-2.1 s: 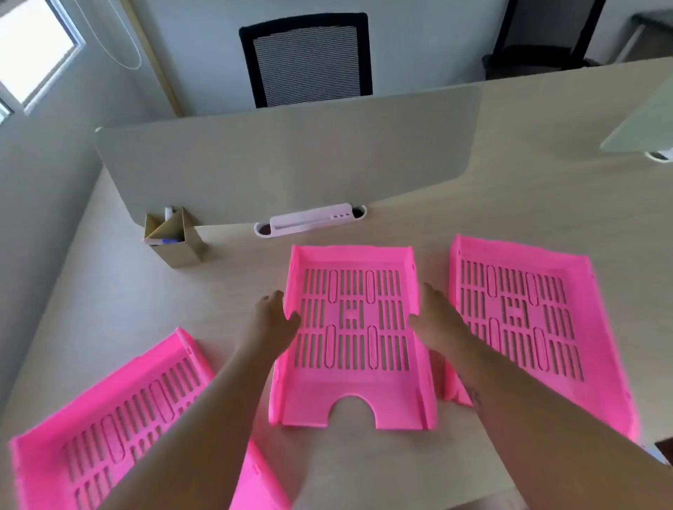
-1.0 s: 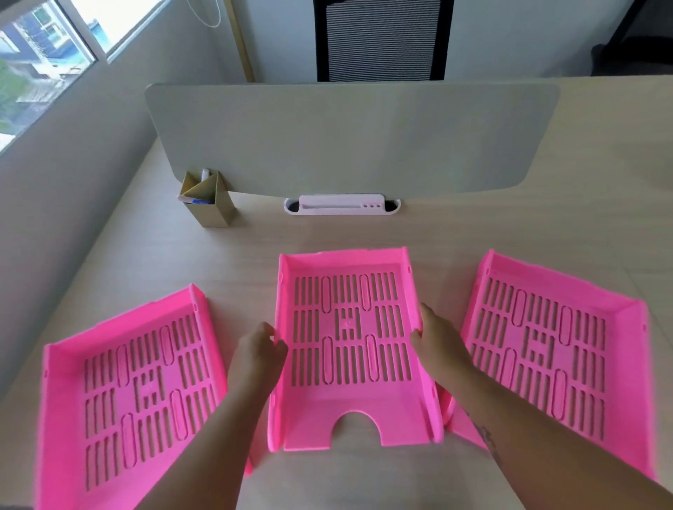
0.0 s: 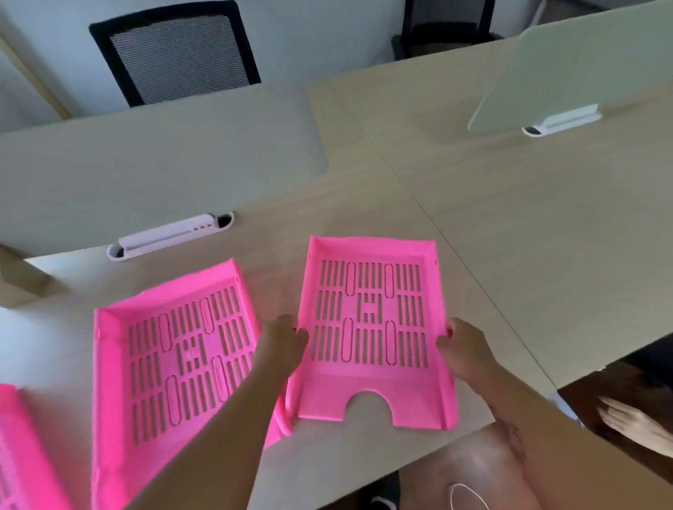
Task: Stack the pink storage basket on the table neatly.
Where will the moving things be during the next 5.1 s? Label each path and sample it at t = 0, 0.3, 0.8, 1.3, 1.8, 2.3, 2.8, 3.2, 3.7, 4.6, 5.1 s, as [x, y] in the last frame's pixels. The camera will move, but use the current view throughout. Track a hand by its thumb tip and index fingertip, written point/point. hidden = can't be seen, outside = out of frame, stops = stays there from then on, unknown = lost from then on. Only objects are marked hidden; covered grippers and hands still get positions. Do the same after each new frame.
pink slotted plastic tray: [187, 366] [187, 366] [187, 366] [187, 366] [187, 366] [187, 366] [187, 366] [187, 366] [187, 366] [187, 366] [176, 385]
pink slotted plastic tray: [369, 321] [369, 290] [197, 333] [171, 351] [178, 349] stops
pink slotted plastic tray: [16, 463] [16, 463] [16, 463] [16, 463] [16, 463] [16, 463] outside outside [53, 326] [184, 311] [184, 309]
left hand: [298, 331]/[298, 334] [292, 301]/[291, 313] [84, 379]/[93, 389] [66, 399]/[74, 411] [36, 407]/[46, 410] outside outside outside outside [28, 426]/[45, 406] [71, 462]/[92, 442]
right hand: [446, 341]/[441, 335] [445, 283]/[447, 289] [277, 309]/[274, 317] [244, 325]/[248, 320] [227, 328]/[242, 291] outside outside/[25, 464] outside [80, 346]/[85, 341] [225, 321]/[237, 301] [240, 378]/[248, 361]

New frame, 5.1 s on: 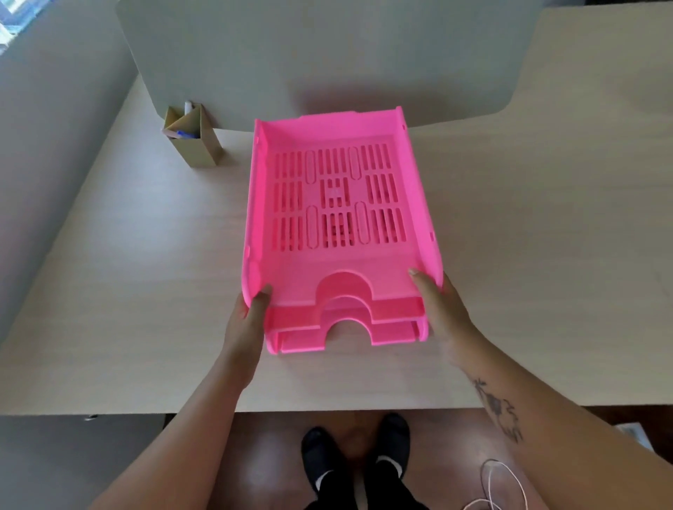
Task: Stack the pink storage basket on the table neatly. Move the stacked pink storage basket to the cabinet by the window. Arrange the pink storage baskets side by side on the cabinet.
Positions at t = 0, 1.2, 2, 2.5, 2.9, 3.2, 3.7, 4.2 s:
pink slotted plastic tray: [340, 263] [22, 414] hidden hidden hidden hidden hidden hidden
pink slotted plastic tray: [339, 236] outside hidden hidden hidden hidden hidden hidden
pink slotted plastic tray: [336, 208] outside hidden hidden hidden hidden hidden hidden
left hand: [271, 287]/[276, 281] outside unknown
right hand: [409, 272]/[409, 263] [71, 315]/[63, 335] unknown

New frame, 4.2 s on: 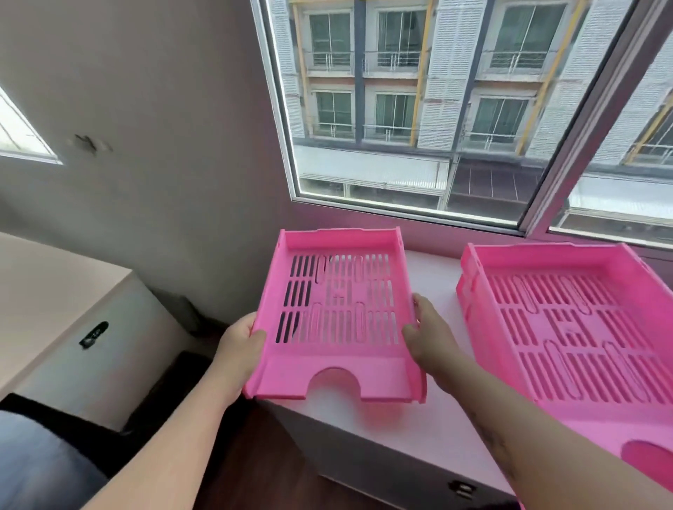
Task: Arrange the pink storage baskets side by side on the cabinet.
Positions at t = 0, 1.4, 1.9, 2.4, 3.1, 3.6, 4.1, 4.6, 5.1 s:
pink slotted plastic tray: [552, 368] [562, 389] [526, 353] [526, 353] [526, 353] [526, 353] [537, 352] [526, 330] [521, 330]
pink slotted plastic tray: [573, 342] [569, 341] [539, 317] [584, 321] outside outside outside outside outside
left hand: [258, 336]/[279, 320] [496, 336]/[504, 349] [462, 299]/[467, 314] [497, 291]/[496, 298] outside [657, 346]/[641, 332] [628, 382]/[595, 346] [603, 355]/[584, 322] [658, 345]/[604, 325]
right hand: [414, 327]/[404, 298] outside [666, 358]/[671, 310] outside outside outside outside outside outside

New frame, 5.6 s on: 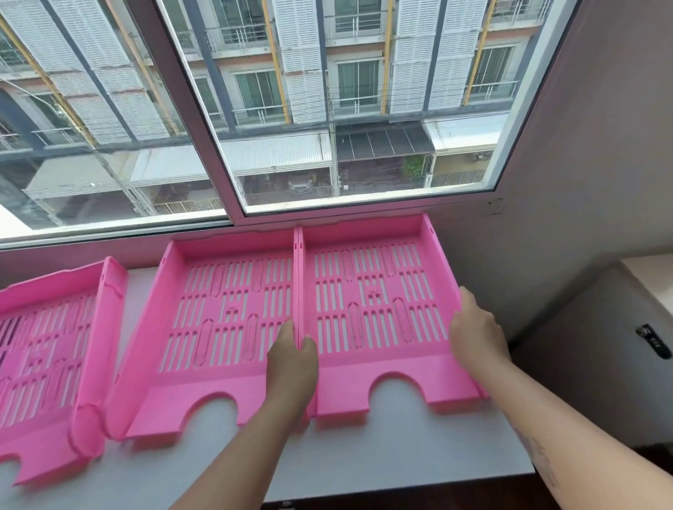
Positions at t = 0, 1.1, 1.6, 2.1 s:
pink slotted plastic tray: [376, 308] [359, 305] stops
pink slotted plastic tray: [37, 368] [7, 380] [54, 340] [32, 346]
left hand: [305, 337]/[287, 314] [93, 365]/[88, 346] [127, 337]/[138, 317] [127, 382]/[108, 342]
right hand: [471, 318]/[469, 286] [191, 367]/[210, 327] [189, 366]/[210, 326] [243, 354]/[258, 310]

